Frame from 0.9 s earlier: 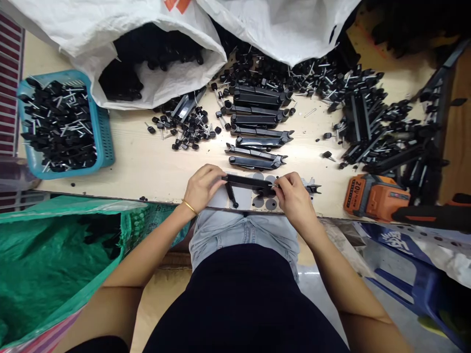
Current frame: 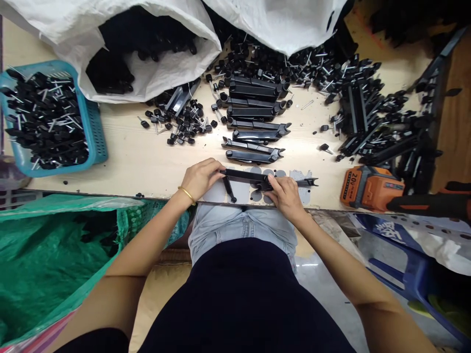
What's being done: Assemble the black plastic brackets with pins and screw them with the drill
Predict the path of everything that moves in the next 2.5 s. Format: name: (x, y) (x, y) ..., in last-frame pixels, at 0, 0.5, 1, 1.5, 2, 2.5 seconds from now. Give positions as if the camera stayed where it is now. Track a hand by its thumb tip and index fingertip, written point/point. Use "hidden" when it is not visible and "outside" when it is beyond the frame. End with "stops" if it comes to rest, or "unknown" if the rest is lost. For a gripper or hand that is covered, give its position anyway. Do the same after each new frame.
left hand: (225, 174)/(225, 172) (229, 178)/(226, 170) (234, 182)/(223, 162) (228, 193)/(221, 168) (231, 192)/(219, 169) (239, 196)/(263, 175)
right hand: (268, 191)/(266, 176) (271, 187)/(264, 174) (270, 188)/(268, 172) (239, 181)/(222, 168) (238, 181)/(221, 168) (284, 203)/(282, 192)

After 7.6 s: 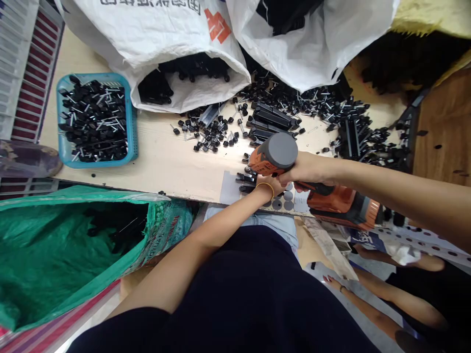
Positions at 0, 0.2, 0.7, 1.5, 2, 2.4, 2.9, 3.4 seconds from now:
orange cordless drill: (309, 179) (307, 178) (303, 207) (366, 143) (362, 129) (358, 142) (375, 172) (369, 177)
black folding bracket: (249, 184) (250, 185) (254, 188) (264, 192) stops
right hand: (275, 187)/(279, 180) (273, 186)/(276, 178) (273, 214)/(268, 201) (324, 145)/(327, 135) (321, 139)/(321, 131) (315, 149)/(317, 143) (330, 173)/(324, 163) (327, 179)/(320, 167)

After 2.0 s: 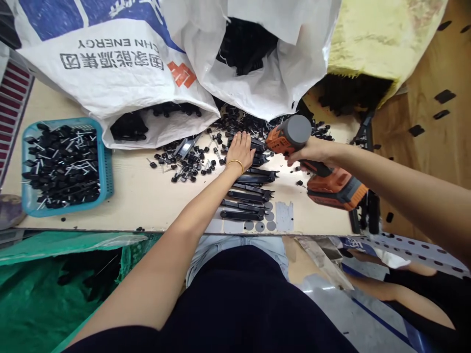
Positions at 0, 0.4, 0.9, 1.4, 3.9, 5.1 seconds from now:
orange cordless drill: (313, 159) (311, 171) (329, 197) (325, 202) (360, 233) (360, 233)
bunch of black folded brackets: (252, 178) (252, 178) (252, 178) (252, 178) (252, 178) (258, 191)
left hand: (254, 148)/(249, 133) (254, 149)/(250, 134) (257, 162)/(253, 143) (258, 169)/(257, 149) (264, 228)/(263, 224) (247, 187)/(236, 184)
right hand: (283, 166)/(284, 157) (279, 175)/(282, 168) (294, 197)/(290, 186) (293, 203)/(287, 190) (341, 244)/(342, 244) (268, 181)/(267, 179)

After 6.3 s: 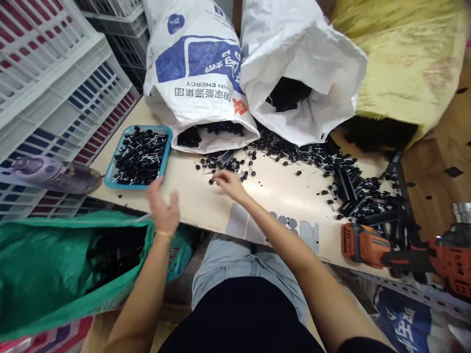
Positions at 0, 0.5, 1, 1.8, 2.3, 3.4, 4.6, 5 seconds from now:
short black bracket arm: hidden hidden hidden (247, 176) (246, 207) (262, 215) (268, 217) (268, 216)
black bracket channel piece: (226, 157) (226, 157) (238, 160) (261, 167) (274, 212) (278, 215) (278, 218) (278, 218)
left hand: (177, 192)/(164, 178) (236, 164)/(240, 163) (200, 132)/(198, 128) (245, 173)/(244, 169) (252, 205)/(251, 199) (266, 213)/(266, 205) (270, 217)/(271, 210) (271, 216)/(270, 209)
right hand: (215, 179)/(213, 179) (253, 159)/(254, 162) (242, 159)/(249, 150) (264, 174)/(269, 170) (281, 219)/(278, 209) (275, 221)/(279, 213) (275, 222)/(274, 208) (275, 222)/(274, 208)

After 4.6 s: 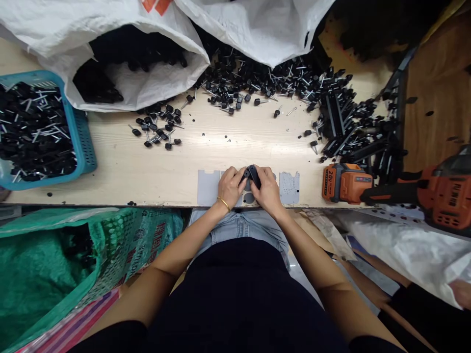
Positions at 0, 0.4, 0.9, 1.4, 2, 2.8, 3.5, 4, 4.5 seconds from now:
short black bracket arm: (244, 176) (244, 176) (244, 176) (246, 172) (248, 172) (247, 173) (232, 171) (235, 171) (235, 169)
left hand: (246, 177)/(247, 167) (247, 176)/(247, 167) (247, 175)/(247, 166) (247, 175)/(248, 169) (246, 171)/(250, 163) (248, 172)/(254, 163) (236, 171)/(237, 156) (238, 172)/(242, 155) (237, 172)/(241, 155)
right hand: (253, 181)/(251, 165) (252, 181)/(250, 165) (252, 180)/(251, 165) (252, 180)/(250, 165) (253, 182)/(249, 164) (254, 183)/(252, 163) (337, 57)/(350, 44) unknown

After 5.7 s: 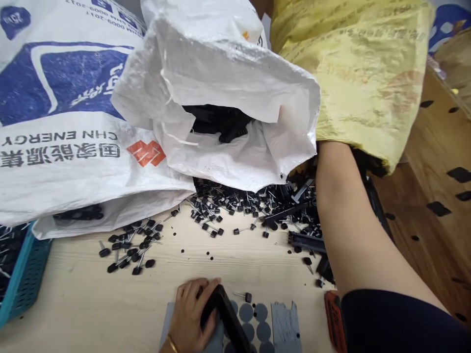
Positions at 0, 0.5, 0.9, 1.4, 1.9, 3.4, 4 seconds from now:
short black bracket arm: (209, 306) (211, 310) (211, 307) (210, 306) (217, 296) outside outside
black bracket channel piece: (234, 324) (236, 331) (234, 330) (233, 330) (236, 338) (221, 327) outside
long black forked bracket arm: hidden hidden hidden (350, 199) (265, 286) (260, 314) (261, 329)
left hand: (210, 305)/(219, 280) (211, 305)/(219, 281) (212, 306)/(218, 281) (212, 306)/(217, 281) (228, 335)/(239, 323) (229, 337)/(226, 322) outside/(236, 340)

